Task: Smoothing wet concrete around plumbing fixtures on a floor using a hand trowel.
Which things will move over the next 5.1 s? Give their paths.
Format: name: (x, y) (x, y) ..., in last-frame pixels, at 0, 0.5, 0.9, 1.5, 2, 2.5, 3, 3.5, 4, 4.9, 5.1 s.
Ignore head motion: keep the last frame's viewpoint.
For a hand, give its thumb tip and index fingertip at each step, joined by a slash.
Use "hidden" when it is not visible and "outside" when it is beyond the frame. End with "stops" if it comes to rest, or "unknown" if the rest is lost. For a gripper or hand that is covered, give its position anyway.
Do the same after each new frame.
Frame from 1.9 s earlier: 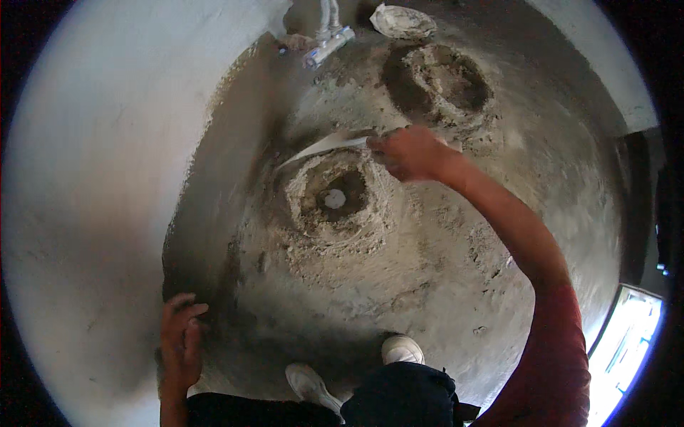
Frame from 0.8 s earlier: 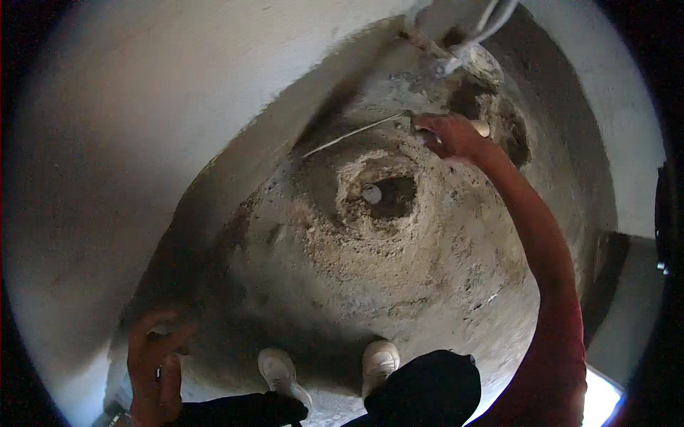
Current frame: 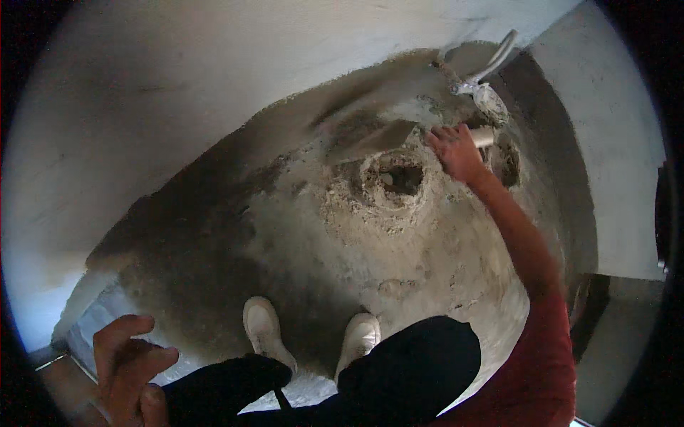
pointed metal trowel with wooden handle: (391, 137) (347, 212) (338, 202) (384, 243) (389, 248) (390, 246) (405, 211) (415, 213) (415, 207) (368, 221) (386, 222)
left hand: (149, 387)/(162, 353) (151, 389)/(162, 349) (126, 335)/(138, 305) (143, 339)/(164, 304) (160, 348)/(184, 311) (167, 346)/(192, 306) (160, 351)/(184, 309) (144, 349)/(162, 308) (157, 359)/(173, 312) (309, 113)/(312, 105) (309, 110)/(305, 106)
right hand: (438, 152)/(426, 136) (322, 254)/(334, 242) (306, 242)/(330, 223) (382, 294)/(394, 276) (394, 292)/(401, 276) (405, 283)/(408, 271) (436, 246)/(440, 224) (444, 240)/(447, 221) (440, 234)/(441, 212) (370, 264)/(377, 255) (385, 261)/(390, 262)

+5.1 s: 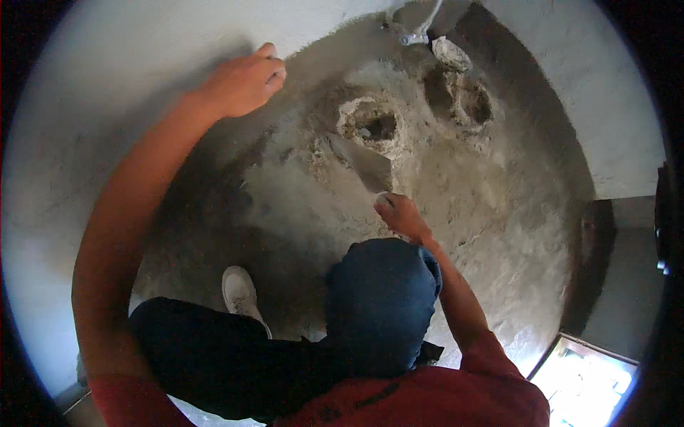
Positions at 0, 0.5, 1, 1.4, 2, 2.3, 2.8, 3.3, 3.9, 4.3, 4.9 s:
pointed metal trowel with wooden handle: (372, 170) (354, 175) (364, 167) (370, 179) (364, 194) (362, 177) (331, 170) (326, 152) (369, 178) (399, 187) (409, 171)
left hand: (280, 75)/(276, 75) (268, 103)/(265, 104) (268, 96)/(267, 98) (267, 96)/(264, 97) (263, 100)/(262, 100) (264, 98)/(263, 99) (261, 103)/(260, 104) (257, 106)/(257, 109) (296, 92)/(294, 93) (283, 99)/(281, 101) (243, 139)/(248, 133)
right hand: (379, 206)/(384, 208) (348, 215)/(359, 208) (354, 199)/(364, 202) (379, 202)/(379, 217) (378, 219)/(372, 231) (374, 201)/(367, 213) (317, 207)/(327, 202) (308, 170)/(308, 181) (378, 221)/(390, 213) (407, 229)/(417, 214) (433, 209)/(435, 196)

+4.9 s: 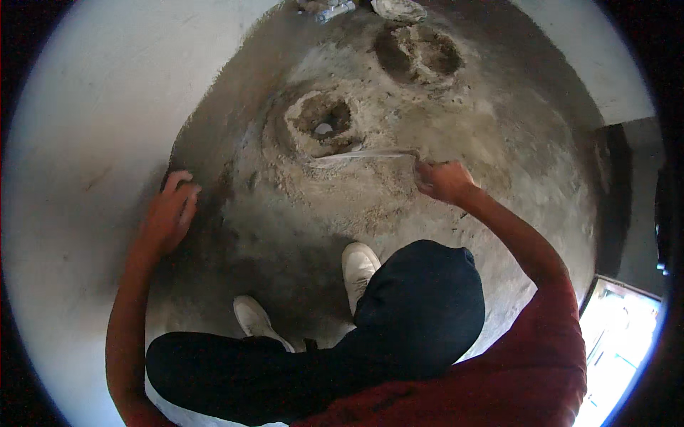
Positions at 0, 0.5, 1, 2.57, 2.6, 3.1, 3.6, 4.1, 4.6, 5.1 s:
pointed metal trowel with wooden handle: (383, 155) (369, 160) (353, 175) (379, 187) (383, 185) (376, 147) (381, 171) (361, 193) (313, 178) (320, 196)
left hand: (191, 195)/(195, 187) (192, 208)/(198, 199) (207, 180)/(213, 177) (213, 150)/(217, 153) (213, 150)/(217, 153) (208, 155)/(212, 156) (211, 154)/(214, 157) (211, 156)/(216, 158) (196, 169)/(200, 170) (190, 175)/(195, 175)
right hand: (419, 189)/(419, 172) (405, 186)/(406, 170) (387, 212)/(391, 199) (397, 206)/(391, 216) (402, 204)/(395, 214) (398, 160)/(395, 175) (400, 193)/(392, 205) (373, 215)/(363, 230) (315, 210)/(307, 219) (312, 228)/(307, 233)

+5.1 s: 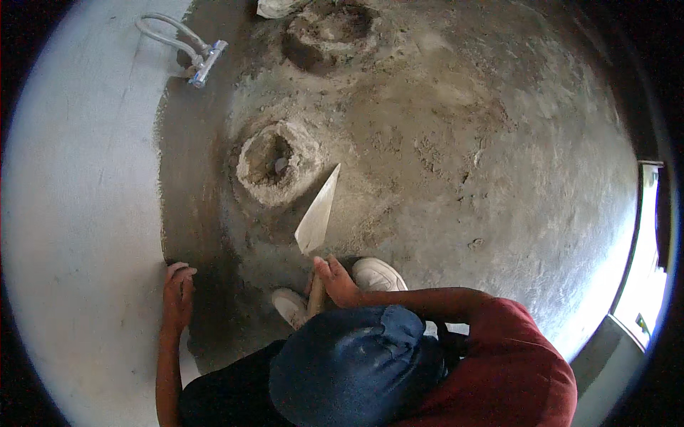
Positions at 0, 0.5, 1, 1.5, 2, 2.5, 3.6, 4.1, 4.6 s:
pointed metal trowel with wooden handle: (313, 225) (346, 179) (355, 186) (371, 174) (344, 111) (319, 115) (316, 112) (294, 106) (291, 98)
left hand: (187, 275)/(192, 270) (190, 278)/(194, 272) (194, 278)/(197, 271) (140, 286)/(145, 270) (179, 263)/(183, 252) (175, 253)/(188, 245) (179, 249)/(191, 240) (180, 257)/(189, 243) (188, 273)/(194, 252)
right hand: (318, 260)/(318, 263) (378, 211)/(386, 193) (389, 215)/(396, 199) (407, 200)/(410, 194) (378, 143)/(378, 121) (359, 138)/(345, 127) (357, 137)/(344, 122) (339, 105)/(319, 94) (335, 95)/(314, 89)

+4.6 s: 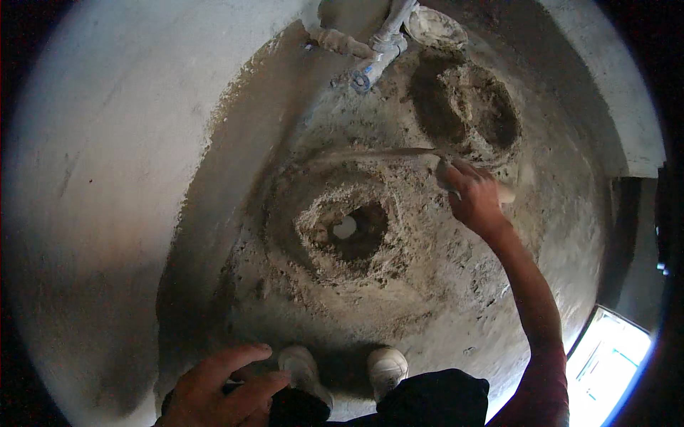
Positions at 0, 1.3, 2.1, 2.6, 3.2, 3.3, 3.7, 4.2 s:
pointed metal trowel with wooden handle: (404, 153) (416, 181) (374, 166) (322, 180) (368, 163) (377, 169) (412, 166) (450, 226)
left hand: (254, 397)/(282, 383) (258, 404)/(285, 391) (257, 402)/(265, 376) (249, 413)/(259, 396) outside outside outside outside
right hand: (455, 188)/(440, 166) (462, 220)/(451, 201) (432, 190)/(411, 173) (384, 164)/(356, 155) (424, 185)/(404, 167) (432, 194)/(416, 180) (444, 213)/(436, 191) (439, 274)/(452, 254)

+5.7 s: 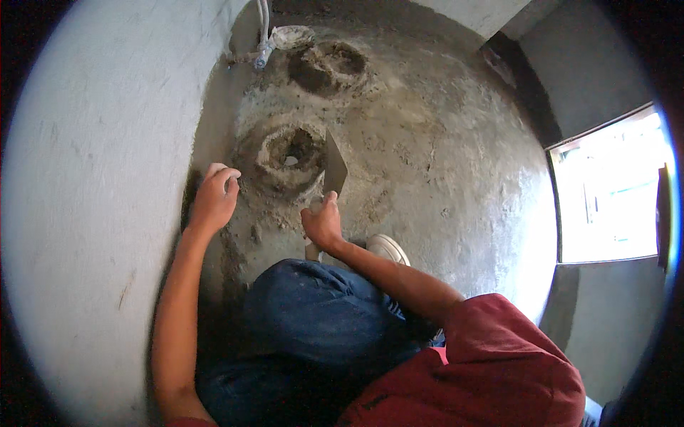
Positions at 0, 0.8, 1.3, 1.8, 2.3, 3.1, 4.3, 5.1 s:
pointed metal trowel with wooden handle: (335, 173) (338, 181) (339, 190) (363, 182) (353, 170) (340, 176) (348, 194) (353, 178)
left hand: (234, 180)/(236, 175) (230, 185)/(232, 180) (223, 188)/(225, 184) (223, 193)/(224, 190) (223, 204)/(222, 200) (227, 197)/(226, 193) (226, 192)/(224, 190) (223, 191)/(222, 186)
right hand: (308, 208)/(325, 200) (349, 204)/(347, 214) (352, 209)/(347, 219) (387, 207)/(382, 211) (391, 180)/(383, 168) (378, 178)/(370, 164) (382, 211)/(380, 198) (387, 199)/(391, 188)

